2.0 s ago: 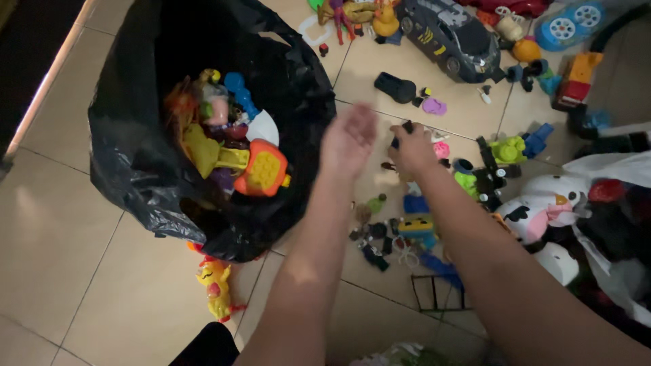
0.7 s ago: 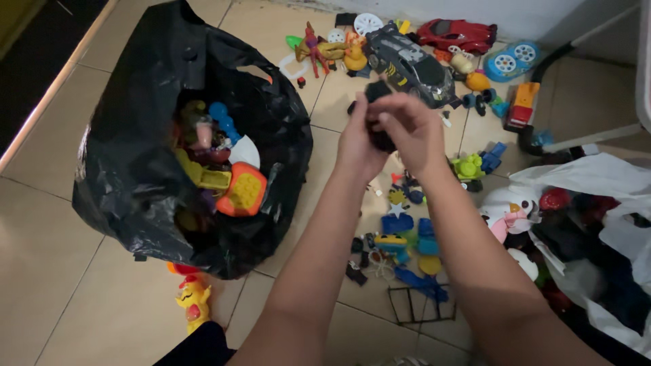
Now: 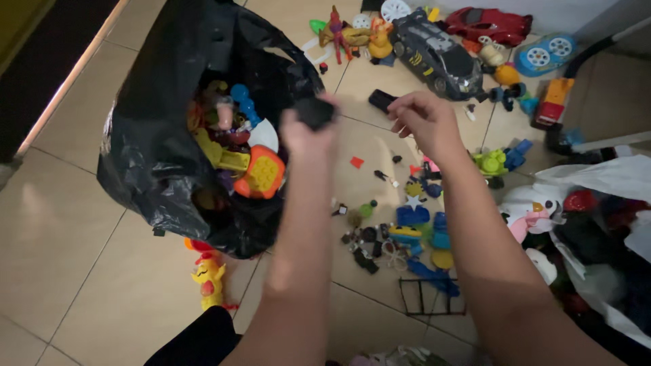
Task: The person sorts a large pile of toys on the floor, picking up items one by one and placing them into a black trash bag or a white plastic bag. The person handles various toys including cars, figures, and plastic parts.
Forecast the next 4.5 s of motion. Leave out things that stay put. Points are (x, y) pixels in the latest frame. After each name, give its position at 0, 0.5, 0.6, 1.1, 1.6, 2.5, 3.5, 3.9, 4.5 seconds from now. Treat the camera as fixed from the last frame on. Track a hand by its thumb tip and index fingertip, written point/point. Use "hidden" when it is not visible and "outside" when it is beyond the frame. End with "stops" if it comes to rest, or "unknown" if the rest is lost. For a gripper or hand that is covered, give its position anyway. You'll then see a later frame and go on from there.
black plastic toy part: (315, 112) (296, 123) (292, 126) (274, 137) stops
small black toy car: (384, 101) (384, 101) (384, 101) (384, 101) (378, 97) (369, 116) hidden hidden hidden
left hand: (291, 106)/(307, 95) (341, 103)/(356, 99) (362, 111)/(372, 110) (370, 130)/(376, 131) (360, 104)/(362, 99) (365, 121)/(358, 113) (210, 111)/(198, 104) (300, 110)/(293, 101) (368, 144)/(364, 137)
right hand: (401, 111)/(396, 109) (433, 127)/(433, 119) (424, 136)/(418, 117) (426, 152)/(424, 146) (424, 147)/(417, 149) (399, 111)/(401, 117) (276, 134)/(280, 94) (365, 129)/(360, 124) (401, 171)/(399, 169)

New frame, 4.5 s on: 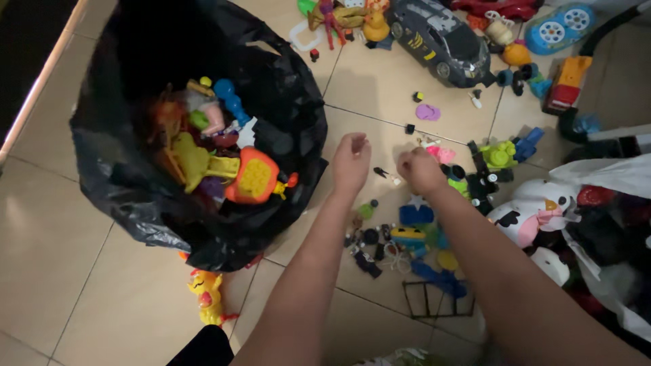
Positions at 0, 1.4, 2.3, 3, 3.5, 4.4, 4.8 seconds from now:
tiny black and yellow piece: (418, 97) (418, 97) (358, 141) hidden hidden hidden hidden
small black peg: (380, 172) (377, 139) hidden hidden hidden hidden hidden
left hand: (368, 142)/(363, 135) (379, 139)/(376, 138) (348, 125)/(355, 123) (299, 133)/(305, 123) (263, 118)/(262, 119) (335, 150)/(333, 141) (335, 152)/(348, 150)
right hand: (404, 167)/(402, 164) (423, 103)/(427, 95) (396, 99)/(391, 96) (381, 135)/(379, 136) (373, 148)/(370, 149) (362, 169)/(360, 164) (360, 140)/(366, 124)

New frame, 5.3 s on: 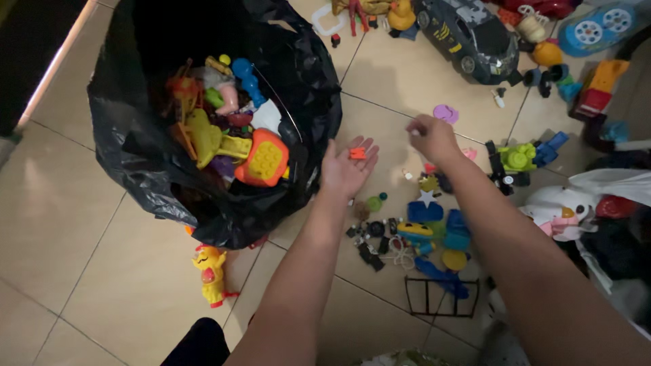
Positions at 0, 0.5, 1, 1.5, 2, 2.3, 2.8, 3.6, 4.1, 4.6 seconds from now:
small flat orange piece: (357, 154) (345, 127) (213, 105) stops
small white plastic piece: (415, 132) (349, 136) hidden hidden hidden hidden hidden hidden hidden hidden
small black and white block: (351, 201) (351, 201) (351, 201) (380, 182) (417, 156) (420, 156) (423, 156) hidden hidden hidden
thin black stick: (339, 211) (339, 211) (339, 211) (339, 211) (339, 211) (339, 211) (339, 211) (346, 198) (350, 192) (381, 188)
small round green toy: (373, 203) (373, 203) (373, 203) (373, 203) (373, 203) (373, 203) (373, 203) hidden hidden (407, 185)
small brown ball: (360, 210) (360, 210) (360, 210) (360, 210) (360, 210) (360, 210) (360, 210) (364, 192) (366, 181) hidden
left hand: (331, 139)/(363, 137) (317, 124)/(336, 117) (343, 130)/(352, 133) (352, 194)/(359, 189) (374, 149)/(370, 142) (417, 130)/(419, 122) (321, 106)/(318, 97) (342, 204)/(347, 198) (345, 194)/(343, 189) (379, 191)/(377, 188)
right hand: (411, 141)/(408, 132) (406, 128)/(404, 123) (398, 176)/(399, 171) (393, 191)/(388, 185) (433, 137)/(413, 137) (451, 116)/(415, 112) (433, 128)/(419, 130) (368, 212)/(367, 204) (384, 208)/(378, 184) (409, 157)/(399, 171)

